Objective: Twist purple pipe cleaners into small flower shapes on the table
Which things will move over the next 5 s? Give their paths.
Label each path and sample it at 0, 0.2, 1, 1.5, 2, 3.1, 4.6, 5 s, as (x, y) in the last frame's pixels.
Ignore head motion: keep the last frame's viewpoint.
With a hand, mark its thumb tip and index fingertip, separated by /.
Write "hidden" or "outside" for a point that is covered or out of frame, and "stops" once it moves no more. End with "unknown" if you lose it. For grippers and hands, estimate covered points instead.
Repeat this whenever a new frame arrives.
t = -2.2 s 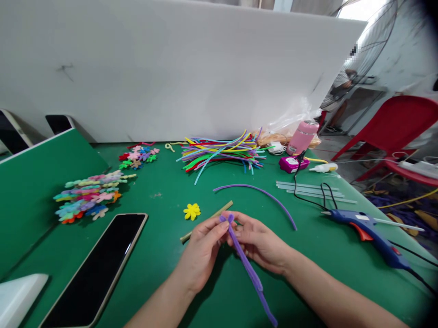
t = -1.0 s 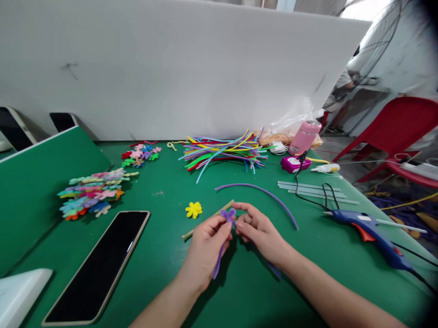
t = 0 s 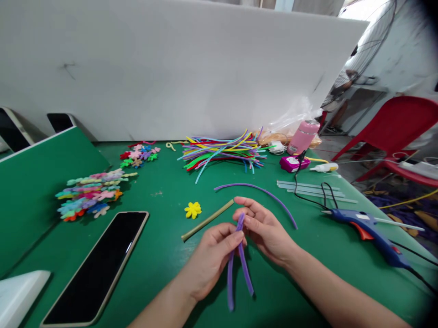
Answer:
purple pipe cleaner flower: (239, 239) (233, 226) (232, 228) (226, 219) (224, 221) (228, 227) (228, 231) (230, 233)
left hand: (244, 230)/(244, 241) (242, 231)/(238, 248) (235, 223)/(237, 220) (231, 220)/(232, 222) (227, 215)/(231, 218) (232, 219)/(233, 222) (234, 219)/(229, 229) (236, 220)/(234, 226)
right hand: (244, 217)/(238, 201) (241, 221)/(236, 203) (233, 232)/(230, 209) (237, 225)/(234, 205) (234, 224)/(233, 206) (231, 233)/(227, 211) (236, 224)/(234, 204) (238, 230)/(231, 207)

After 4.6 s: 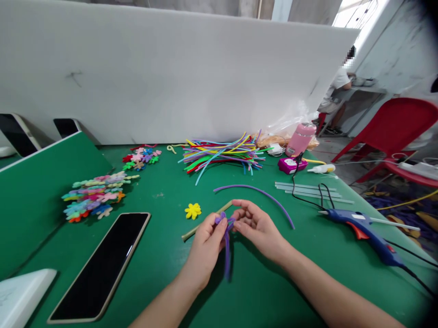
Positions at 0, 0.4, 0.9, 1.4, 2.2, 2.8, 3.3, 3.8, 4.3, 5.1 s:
purple pipe cleaner flower: (227, 231) (228, 232) (229, 232) (230, 231) (227, 233) (231, 234) (242, 234) (229, 238) (233, 231) (235, 235)
left hand: (231, 219)/(227, 228) (233, 219)/(232, 225) (233, 218)/(231, 231) (233, 223)/(230, 235) (231, 219)/(228, 228) (233, 223)/(232, 235) (238, 241)/(238, 256) (236, 227)/(231, 236) (239, 231)/(241, 246) (241, 228)/(239, 238)
right hand: (234, 224)/(232, 205) (235, 229)/(229, 207) (235, 223)/(236, 205) (237, 219)/(237, 207) (238, 228)/(233, 206) (238, 228)/(229, 210) (241, 234)/(229, 211) (239, 233)/(223, 218) (238, 230)/(229, 202) (238, 224)/(234, 200)

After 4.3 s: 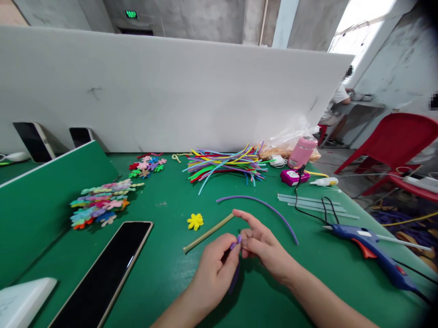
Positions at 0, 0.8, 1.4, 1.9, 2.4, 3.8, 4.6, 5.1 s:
purple pipe cleaner flower: (237, 244) (239, 249) (231, 236) (232, 247) (238, 245) (234, 251) (229, 242) (233, 246)
left hand: (243, 244)/(245, 260) (244, 241)/(243, 251) (226, 227)/(229, 237) (234, 234)/(228, 250) (238, 237)/(236, 255) (237, 236)/(232, 255) (232, 230)/(224, 246) (236, 233)/(234, 243)
right hand: (242, 243)/(233, 213) (242, 236)/(238, 212) (236, 241)/(235, 211) (234, 246)/(228, 222) (238, 245)/(232, 219) (237, 256)/(228, 217) (241, 241)/(235, 219) (239, 247)/(232, 226)

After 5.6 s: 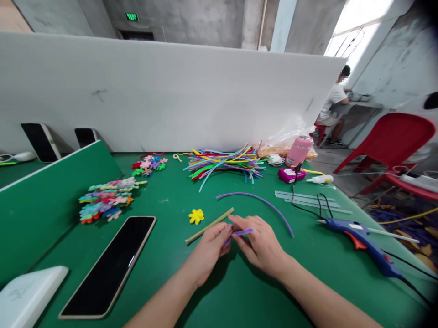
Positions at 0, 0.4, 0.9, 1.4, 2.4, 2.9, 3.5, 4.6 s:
purple pipe cleaner flower: (233, 235) (236, 233) (238, 233) (234, 232) (235, 239) (236, 230) (237, 230) (223, 224)
left hand: (234, 225)/(236, 238) (235, 228)/(231, 244) (236, 230)/(232, 245) (234, 227)/(231, 240) (236, 229)/(234, 239) (235, 228)/(235, 238) (236, 232)/(235, 246) (222, 217)/(216, 230)
right hand: (236, 236)/(228, 220) (234, 231)/(232, 213) (235, 231)/(233, 213) (235, 226)/(233, 213) (236, 245)/(227, 222) (239, 230)/(235, 211) (235, 226)/(234, 213) (243, 225)/(239, 206)

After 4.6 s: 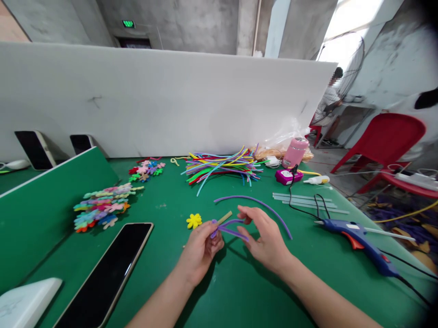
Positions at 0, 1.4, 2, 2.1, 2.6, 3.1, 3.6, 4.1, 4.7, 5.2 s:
purple pipe cleaner flower: (221, 229) (235, 235) (233, 236) (233, 235) (225, 232) (231, 239) (235, 238) (231, 237) (228, 232) (229, 233)
left hand: (220, 222)/(214, 235) (236, 233)/(238, 247) (233, 231)/(234, 242) (232, 230)/(231, 240) (225, 224)/(219, 237) (231, 230)/(230, 241) (234, 236)/(233, 246) (230, 229)/(228, 242) (229, 229)/(225, 241) (230, 231)/(227, 243)
right hand: (241, 230)/(237, 210) (235, 230)/(234, 211) (234, 230)/(232, 213) (236, 225)/(232, 213) (233, 239)/(230, 220) (235, 242)/(225, 225) (235, 233)/(232, 217) (234, 234)/(233, 214) (234, 230)/(234, 215) (230, 234)/(234, 233)

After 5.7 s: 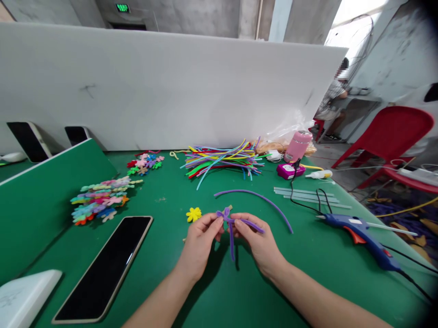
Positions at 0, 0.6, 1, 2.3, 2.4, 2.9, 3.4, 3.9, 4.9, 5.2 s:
purple pipe cleaner flower: (229, 221) (226, 222) (223, 226) (243, 221) (245, 218) (240, 226) (242, 224) (238, 227) (240, 233) (228, 225)
left hand: (225, 219)/(227, 225) (225, 219)/(225, 223) (226, 220)/(225, 227) (238, 230)/(242, 242) (238, 229)/(242, 243) (248, 243)/(247, 252) (253, 249)/(247, 261) (242, 232)/(242, 250) (243, 235)/(240, 257) (232, 225)/(233, 240)
right hand: (234, 221)/(232, 219) (234, 222)/(229, 218) (234, 224)/(233, 230) (244, 213)/(243, 219) (246, 211)/(245, 216) (237, 218)/(244, 226) (241, 216)/(246, 225) (240, 216)/(240, 226) (233, 228)/(239, 234) (234, 224)/(233, 217)

